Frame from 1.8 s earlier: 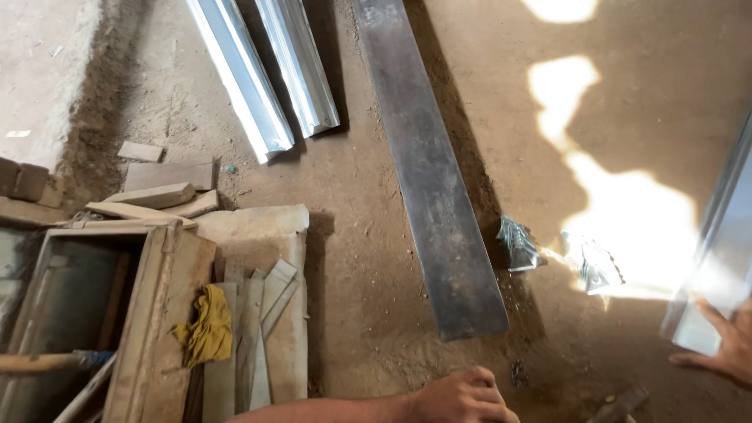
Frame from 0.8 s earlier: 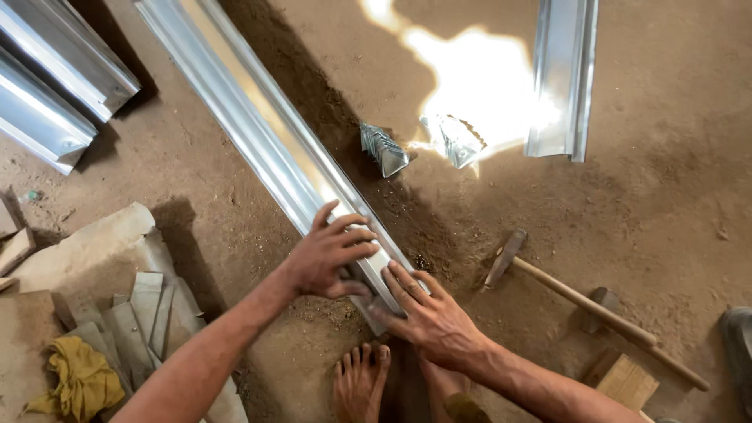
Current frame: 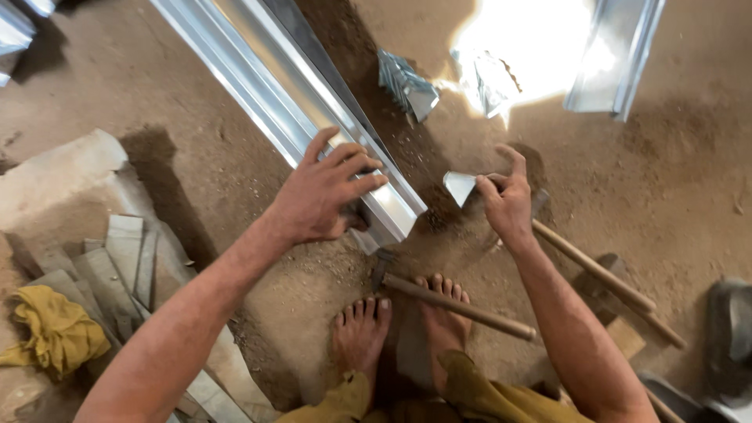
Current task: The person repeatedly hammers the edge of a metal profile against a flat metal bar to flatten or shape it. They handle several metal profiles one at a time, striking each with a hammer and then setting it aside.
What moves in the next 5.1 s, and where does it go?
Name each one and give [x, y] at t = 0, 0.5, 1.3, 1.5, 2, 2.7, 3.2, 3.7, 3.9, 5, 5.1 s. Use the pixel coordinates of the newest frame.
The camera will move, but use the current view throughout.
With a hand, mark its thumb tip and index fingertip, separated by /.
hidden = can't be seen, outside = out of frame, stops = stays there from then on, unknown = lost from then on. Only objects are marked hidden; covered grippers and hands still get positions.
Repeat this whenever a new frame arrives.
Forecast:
long galvanized metal profile: [291, 112] [304, 152] [225, 81] [227, 88] [204, 65] [305, 162] [311, 193] [336, 204] [336, 211] [329, 213] [319, 215]
small square-faced hammer: [444, 302] [444, 302] [444, 302] [444, 302] [438, 329] [444, 224] [461, 311] [433, 323] stops
small triangular metal end cap: [459, 187] [474, 230] [414, 249] [408, 250] hidden hidden hidden [375, 271] [374, 266] [360, 257] [353, 264]
left hand: [354, 226]/[385, 181] [359, 243]/[388, 202] [367, 235]/[377, 217] [362, 231]/[370, 212] [379, 257]/[366, 220] [372, 240]/[351, 214] [391, 277]/[376, 250] [388, 280]/[334, 236] [391, 266]/[361, 222] [378, 262]/[350, 222] [373, 269]/[345, 229]
right hand: [481, 176]/[495, 150] [485, 245]/[479, 217] [407, 266]/[411, 232] [390, 291]/[421, 218] [393, 311]/[409, 271] [438, 225]/[457, 225] [447, 312]/[451, 297] [376, 263]/[373, 261] [411, 264]/[412, 247] [457, 233]/[465, 222] [513, 253]/[536, 232]

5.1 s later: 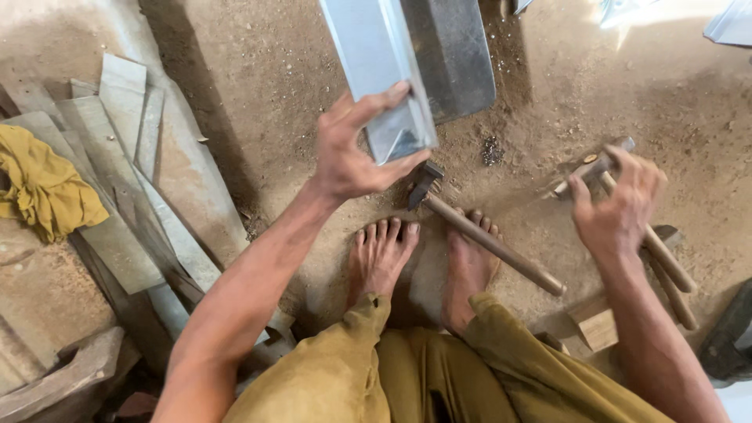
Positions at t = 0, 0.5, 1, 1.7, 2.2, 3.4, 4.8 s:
long galvanized metal profile: [374, 68] [390, 53] [398, 48] [405, 29] [404, 23] [444, 25] [449, 7]
large hammer with long tapered head: [632, 214] [578, 218] [537, 230] [635, 259] [533, 218] [614, 234] [614, 234]
small triangular metal end cap: [403, 145] [418, 131] [424, 126] [431, 116] [432, 117] [459, 99] hidden
left hand: [424, 157]/[406, 92] [434, 143]/[419, 81] [434, 139]/[424, 79] [443, 129]/[432, 70] [448, 126]/[434, 64] [414, 58]/outside [484, 124]/[508, 13]
right hand: [571, 180]/[608, 159] [571, 241]/[576, 227] [512, 202]/[511, 181] [529, 206]/[542, 201] [530, 234]/[546, 244] [471, 108]/[480, 99] [490, 118]/[502, 85]

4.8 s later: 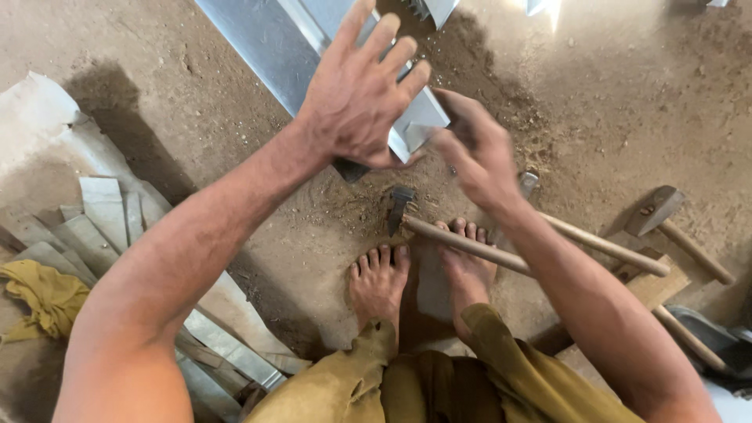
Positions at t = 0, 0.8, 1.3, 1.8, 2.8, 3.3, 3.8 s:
long galvanized metal profile: [364, 59] [362, 72] [366, 57] [370, 52] [364, 38] [294, 36] [307, 41]
small square-faced hammer: [464, 244] [464, 244] [464, 244] [464, 244] [466, 239] [491, 211] [411, 193]
large hammer with long tapered head: [582, 237] [527, 205] [534, 208] [558, 243] [613, 194] stops
left hand: [430, 151]/[421, 48] [413, 154]/[418, 65] [417, 154]/[419, 70] [410, 150]/[418, 65] [380, 83]/[409, 48] [423, 0]/outside outside
right hand: [438, 141]/[444, 105] [539, 242]/[545, 243] [538, 243]/[545, 236] [482, 223]/[501, 216] [426, 230]/[436, 205] [462, 213]/[487, 149] [405, 193]/[405, 157]

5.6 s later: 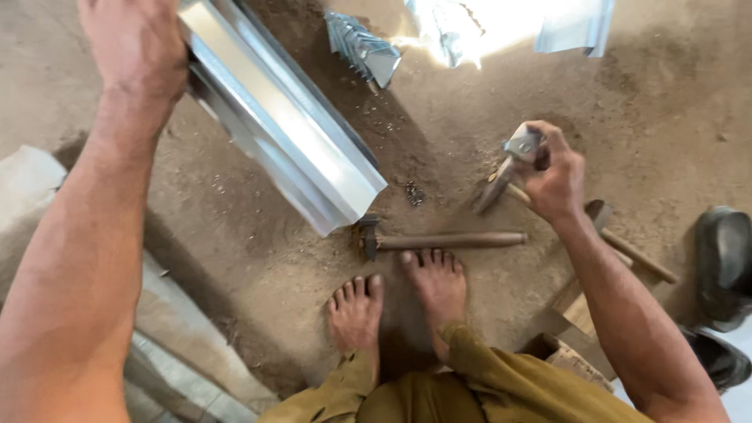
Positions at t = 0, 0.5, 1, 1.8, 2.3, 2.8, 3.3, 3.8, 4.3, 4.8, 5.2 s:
long galvanized metal profile: [280, 112] [277, 114] [274, 107] [260, 120] [264, 118] [268, 124] [245, 121] [250, 126] [274, 132] [281, 135] [269, 143]
small square-faced hammer: [437, 241] [437, 241] [437, 241] [437, 241] [437, 241] [437, 241] [437, 241] [439, 241] [469, 219] [427, 158] [449, 233]
small triangular metal end cap: [523, 142] [404, 199] [409, 199] [410, 217] [407, 215] [406, 215] [383, 216] hidden hidden hidden hidden
left hand: [164, 17]/[178, 9] [349, 204]/[365, 147] [365, 198]/[358, 159] [348, 188]/[345, 173] [349, 188]/[341, 176] [348, 184]/[341, 174] [363, 232]/[339, 171] [353, 205]/[319, 179] [335, 189]/[308, 161] [331, 194]/[306, 166] [351, 200]/[327, 184]
right hand: [516, 162]/[527, 128] [393, 202]/[401, 162] [394, 207]/[405, 178] [400, 230]/[406, 186] [401, 229]/[398, 187] [399, 231]/[398, 189] [382, 232]/[396, 152] [410, 248]/[414, 214] [456, 210]/[486, 212] [410, 150]/[444, 150] [441, 218]/[461, 220]

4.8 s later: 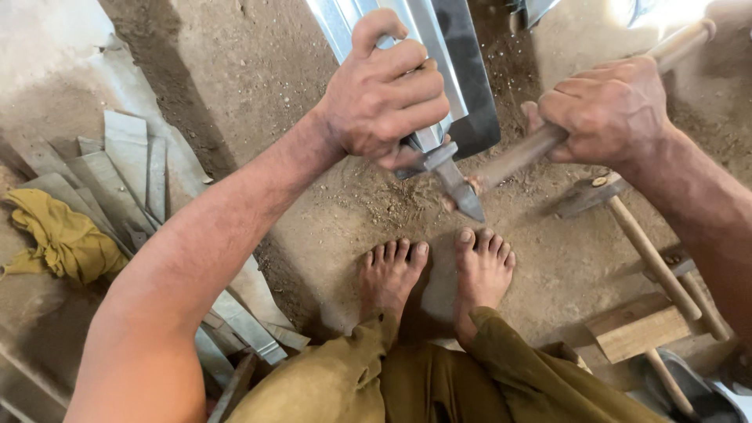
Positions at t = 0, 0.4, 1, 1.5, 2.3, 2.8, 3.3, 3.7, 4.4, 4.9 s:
long galvanized metal profile: [394, 59] [376, 65] [386, 105] [384, 101] [401, 103] [403, 109] [403, 112] [396, 102] [402, 105] [391, 82]
small square-faced hammer: [546, 139] [527, 227] [483, 260] [483, 260] [515, 244] [475, 227] [468, 244] [474, 229] [478, 241] [500, 278]
small triangular metal end cap: hidden hidden [421, 184] [430, 173] [431, 158] hidden hidden hidden hidden hidden
left hand: [427, 152]/[411, 110] [450, 167]/[425, 138] [435, 185]/[430, 163] [446, 181]/[428, 128] [446, 165]/[428, 118] [446, 162]/[428, 118] [441, 158]/[429, 116] [440, 162]/[429, 122] [440, 166]/[429, 127] [455, 153]/[432, 98]
right hand: [527, 120]/[566, 133] [522, 207]/[544, 216] [431, 179]/[427, 170] [433, 195]/[440, 165] [531, 280]/[544, 247] [510, 260]/[519, 222] [502, 260]/[511, 221] [506, 266]/[516, 226] [515, 257]/[523, 219] [511, 293]/[518, 271]

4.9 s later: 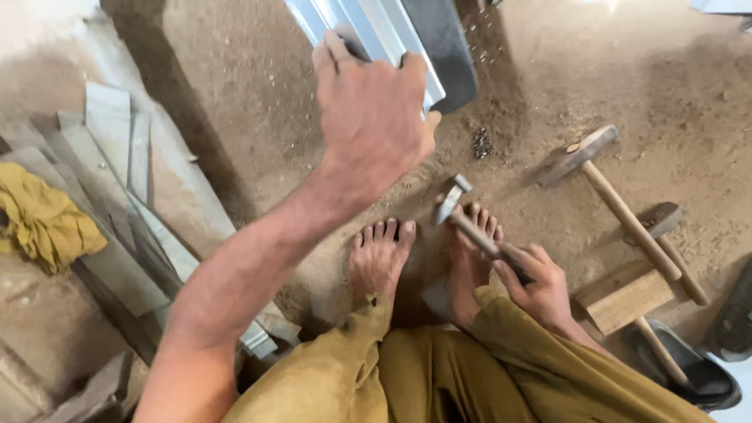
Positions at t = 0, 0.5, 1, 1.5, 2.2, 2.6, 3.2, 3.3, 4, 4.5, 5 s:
long galvanized metal profile: [370, 49] [383, 31] [357, 87] [352, 81] [358, 78] [321, 92] [351, 75] [356, 65] [355, 57] [358, 53] [363, 59]
large hammer with long tapered head: [620, 210] [620, 210] [620, 210] [620, 210] [620, 210] [620, 210] [618, 207] [615, 206] [621, 179] [498, 178] [588, 282]
small triangular metal end cap: hidden hidden [400, 179] [396, 154] [400, 144] [359, 161] [393, 139] [397, 135] [399, 132] stops
left hand: [435, 117]/[410, 64] [446, 97]/[423, 32] [412, 179]/[401, 136] [418, 173]/[389, 98] [416, 153]/[396, 100] [380, 169]/[356, 111] [407, 151]/[387, 98] [414, 144]/[395, 91] [419, 147]/[396, 90] stops
right hand: [499, 265]/[504, 243] [490, 170]/[489, 158] [410, 162]/[404, 159] [404, 143]/[406, 147] [500, 153]/[504, 147] [413, 139]/[415, 134] [588, 189]/[612, 176] [586, 188]/[607, 173] [614, 217]/[627, 228] [526, 215]/[535, 211] [531, 218]/[541, 206]

